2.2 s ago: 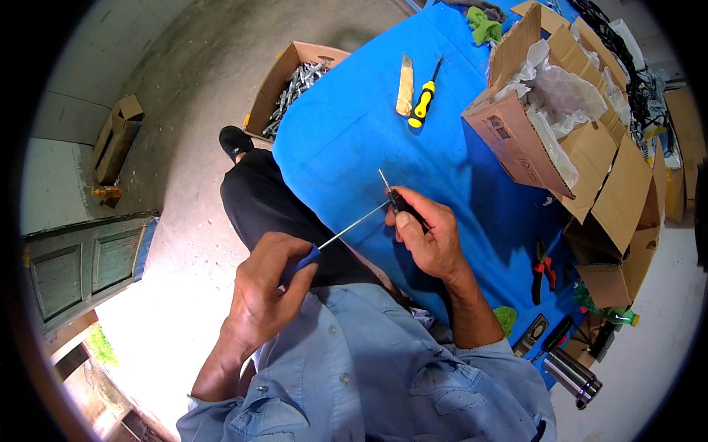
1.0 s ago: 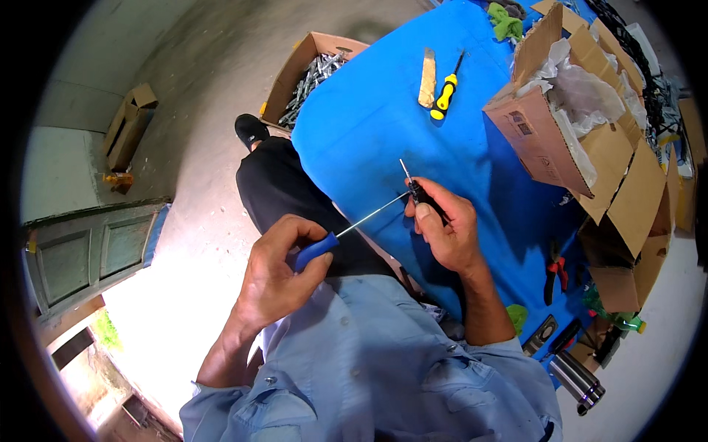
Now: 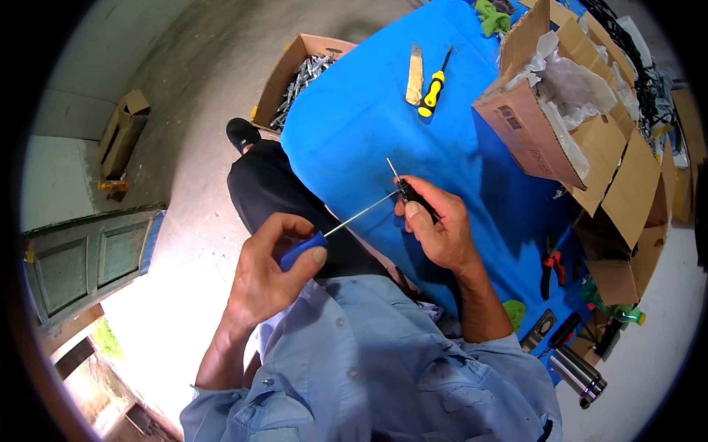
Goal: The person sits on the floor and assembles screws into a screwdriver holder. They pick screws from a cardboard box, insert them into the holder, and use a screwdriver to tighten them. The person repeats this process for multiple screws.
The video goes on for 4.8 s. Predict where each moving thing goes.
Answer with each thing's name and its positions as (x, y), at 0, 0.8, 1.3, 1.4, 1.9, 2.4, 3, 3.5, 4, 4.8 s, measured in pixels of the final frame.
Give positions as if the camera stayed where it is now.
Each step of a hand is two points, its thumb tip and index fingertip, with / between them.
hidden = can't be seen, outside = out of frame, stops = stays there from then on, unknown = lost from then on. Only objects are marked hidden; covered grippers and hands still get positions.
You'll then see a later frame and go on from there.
left hand: (317, 248)/(309, 234) (308, 234)/(315, 236) (314, 248)/(311, 234) (312, 241)/(313, 234) (317, 248)/(312, 233) (316, 252)/(311, 239) (309, 245)/(307, 233) (313, 247)/(310, 240) (318, 245)/(312, 234) (308, 234)/(316, 240)

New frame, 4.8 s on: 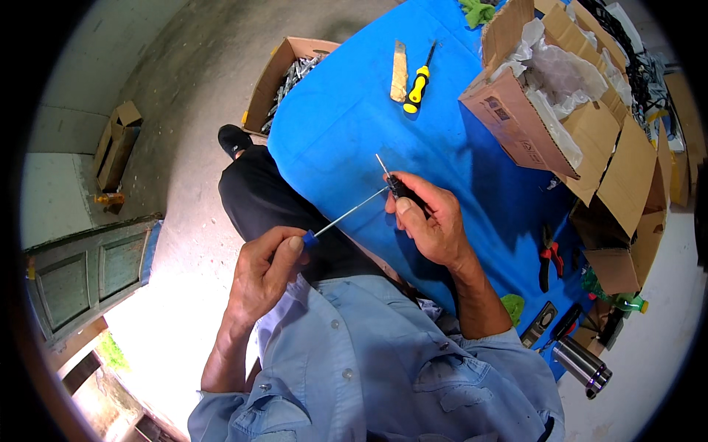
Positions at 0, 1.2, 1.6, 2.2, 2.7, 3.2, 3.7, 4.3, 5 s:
blue-handled screwdriver: (316, 234) (342, 225) (341, 231) (332, 220) (314, 219) (314, 223) (306, 235) (314, 249) (322, 242)
black holder with thin metal rod: (406, 197) (447, 211) (440, 213) (490, 218) (602, 154) (608, 162) (438, 216) (412, 213) (410, 209)
left hand: (297, 238)/(307, 243) (318, 229)/(325, 231) (319, 235)/(326, 235) (308, 227)/(318, 230) (291, 227)/(301, 231) (293, 231)/(303, 234) (293, 258)/(293, 244) (306, 271)/(299, 251) (311, 265)/(311, 242)
right hand: (399, 204)/(390, 180) (437, 185)/(420, 177) (427, 186)/(415, 185) (479, 190)/(474, 192) (593, 84)/(586, 93) (610, 80)/(593, 79) (445, 186)/(415, 164) (411, 190)/(381, 172) (410, 190)/(378, 174)

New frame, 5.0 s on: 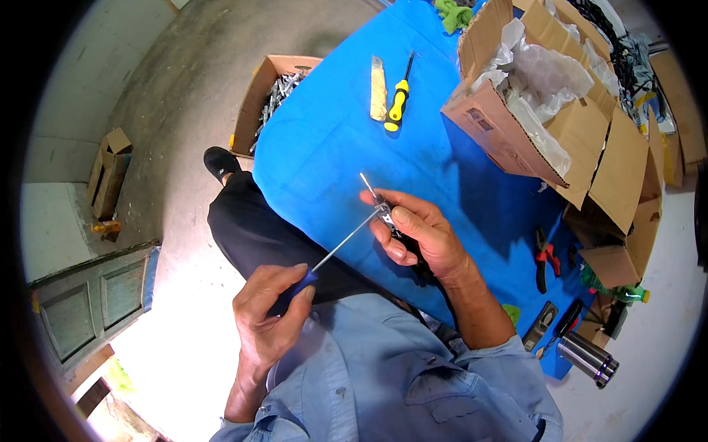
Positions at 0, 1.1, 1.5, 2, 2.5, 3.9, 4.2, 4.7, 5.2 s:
blue-handled screwdriver: (314, 270) (313, 268) (312, 269) (312, 269) (306, 273) (313, 271) (313, 270) (300, 280) (303, 277)
black holder with thin metal rod: (398, 230) (395, 230) (394, 230) (394, 230) (386, 223) (375, 226) (374, 226) (371, 228) (377, 230)
left hand: (306, 292)/(303, 271) (306, 291)/(303, 269) (306, 291)/(303, 270) (307, 292)/(303, 270) (300, 296)/(295, 273) (291, 300)/(310, 277) (286, 302)/(309, 275) (287, 279)/(304, 274) (298, 298)/(285, 278)
right hand: (397, 211)/(364, 197) (392, 213)/(362, 198) (390, 213)/(362, 197) (388, 214)/(362, 196) (381, 222)/(361, 198) (366, 234)/(363, 212) stops

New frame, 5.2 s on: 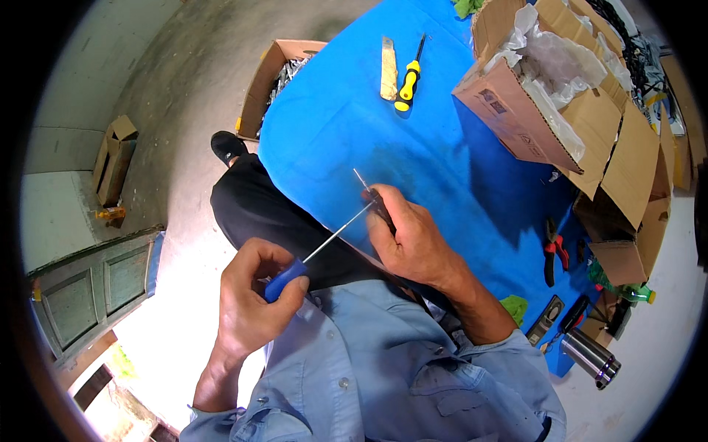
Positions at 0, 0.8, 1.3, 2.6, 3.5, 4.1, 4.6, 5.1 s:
left hand: (300, 281)/(287, 260) (289, 271)/(288, 260) (292, 280)/(281, 261) (294, 269)/(294, 261) (290, 279)/(283, 261) (277, 266)/(286, 259) (295, 278)/(283, 256) (293, 276)/(289, 260)

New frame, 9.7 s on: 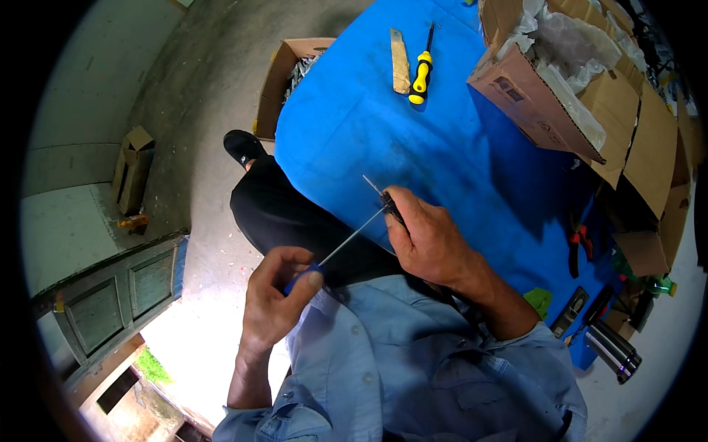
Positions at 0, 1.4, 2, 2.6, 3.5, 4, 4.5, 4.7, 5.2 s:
left hand: (314, 274)/(309, 259) (310, 269)/(310, 264) (315, 278)/(306, 263) (305, 266)/(315, 266) (314, 278)/(308, 261) (315, 278)/(308, 266) (316, 287)/(307, 269) (313, 282)/(308, 265) (296, 268)/(310, 267)

